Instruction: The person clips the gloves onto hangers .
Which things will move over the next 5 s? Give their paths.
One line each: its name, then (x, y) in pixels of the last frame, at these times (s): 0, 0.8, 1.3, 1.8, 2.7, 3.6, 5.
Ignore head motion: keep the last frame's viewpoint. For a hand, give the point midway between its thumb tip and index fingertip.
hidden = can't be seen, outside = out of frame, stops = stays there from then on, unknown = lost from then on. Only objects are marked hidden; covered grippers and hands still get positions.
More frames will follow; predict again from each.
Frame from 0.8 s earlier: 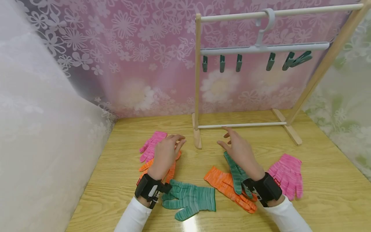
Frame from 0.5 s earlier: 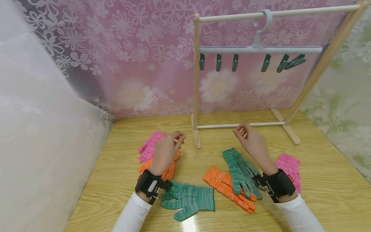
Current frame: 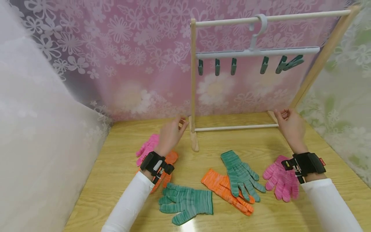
wooden hanging rack: (270, 19) (269, 19) (269, 20) (269, 19) (255, 20) (233, 23) (209, 26)
gray hanger with green clips: (254, 53) (254, 53) (254, 53) (253, 54) (239, 55) (218, 58) (197, 62)
left hand: (190, 121) (198, 97) (198, 99) (198, 99) (186, 100) (170, 103) (152, 108)
right hand: (280, 111) (294, 98) (294, 98) (293, 99) (284, 102) (269, 105) (255, 107)

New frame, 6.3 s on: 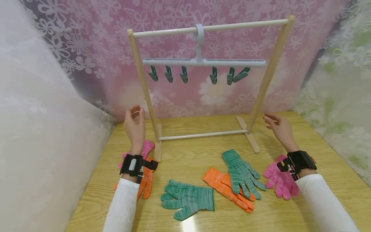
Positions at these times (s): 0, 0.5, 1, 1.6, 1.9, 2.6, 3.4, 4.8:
pink knit glove: (281, 178) (281, 178) (281, 178) (281, 178) (281, 178) (283, 175) (272, 161) (252, 124)
left hand: (145, 107) (221, 79) (250, 74) (249, 80) (250, 85) (252, 83) (255, 80) (256, 80)
right hand: (267, 115) (276, 126) (286, 137) (294, 158) (292, 160) (292, 161) (275, 143) (258, 110)

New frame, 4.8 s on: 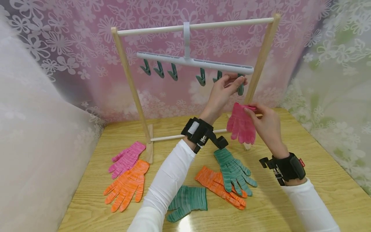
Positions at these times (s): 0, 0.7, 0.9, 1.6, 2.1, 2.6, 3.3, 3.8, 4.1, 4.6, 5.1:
pink knit glove: (242, 122) (240, 115) (241, 116) (243, 115) (243, 113) (241, 114) (235, 110) (232, 109) stops
left hand: (245, 79) (245, 79) (244, 80) (245, 81) (245, 81) (239, 86) (236, 91) (229, 97) (224, 95) (219, 87) (221, 78)
right hand: (247, 108) (246, 98) (246, 96) (248, 89) (253, 93) (248, 98) (244, 108) (240, 115) (238, 121) (234, 136) (231, 146)

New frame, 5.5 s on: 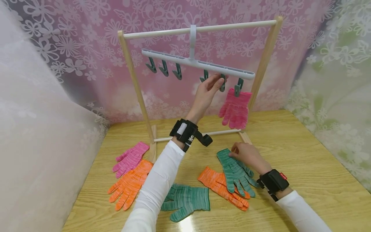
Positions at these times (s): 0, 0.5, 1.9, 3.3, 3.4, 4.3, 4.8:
green knit glove: (235, 172) (235, 172) (233, 165) (224, 134) (225, 132) (225, 117) (225, 115)
right hand: (232, 153) (230, 154) (228, 144) (227, 117) (227, 115) (232, 99) (233, 97)

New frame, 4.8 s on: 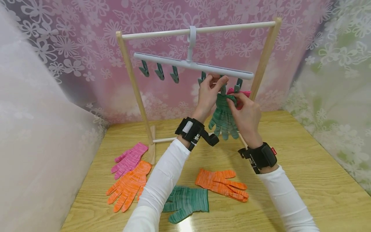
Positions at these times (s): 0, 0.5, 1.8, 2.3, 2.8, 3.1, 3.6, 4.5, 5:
green knit glove: (224, 116) (226, 114) (227, 111) (226, 111) (225, 109) (223, 109) (221, 109) stops
left hand: (228, 79) (228, 78) (229, 78) (226, 78) (221, 81) (221, 84) (219, 90) (205, 88) (204, 77)
right hand: (232, 97) (231, 95) (234, 92) (233, 101) (232, 106) (231, 109) (232, 114) (225, 134) (209, 153)

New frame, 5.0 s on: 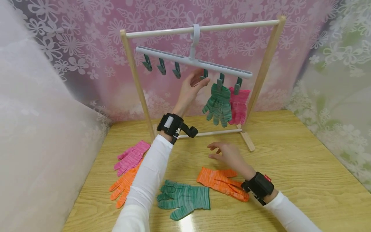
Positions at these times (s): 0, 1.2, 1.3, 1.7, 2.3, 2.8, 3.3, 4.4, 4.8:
orange knit glove: (221, 182) (221, 185) (221, 185) (222, 184) (221, 174) (220, 162) (218, 152) (219, 119) (219, 112)
left hand: (207, 75) (209, 75) (210, 75) (212, 75) (215, 74) (218, 74) stops
right hand: (211, 152) (208, 169) (209, 169) (210, 168) (213, 156) (214, 145) (215, 136) (223, 103) (225, 96)

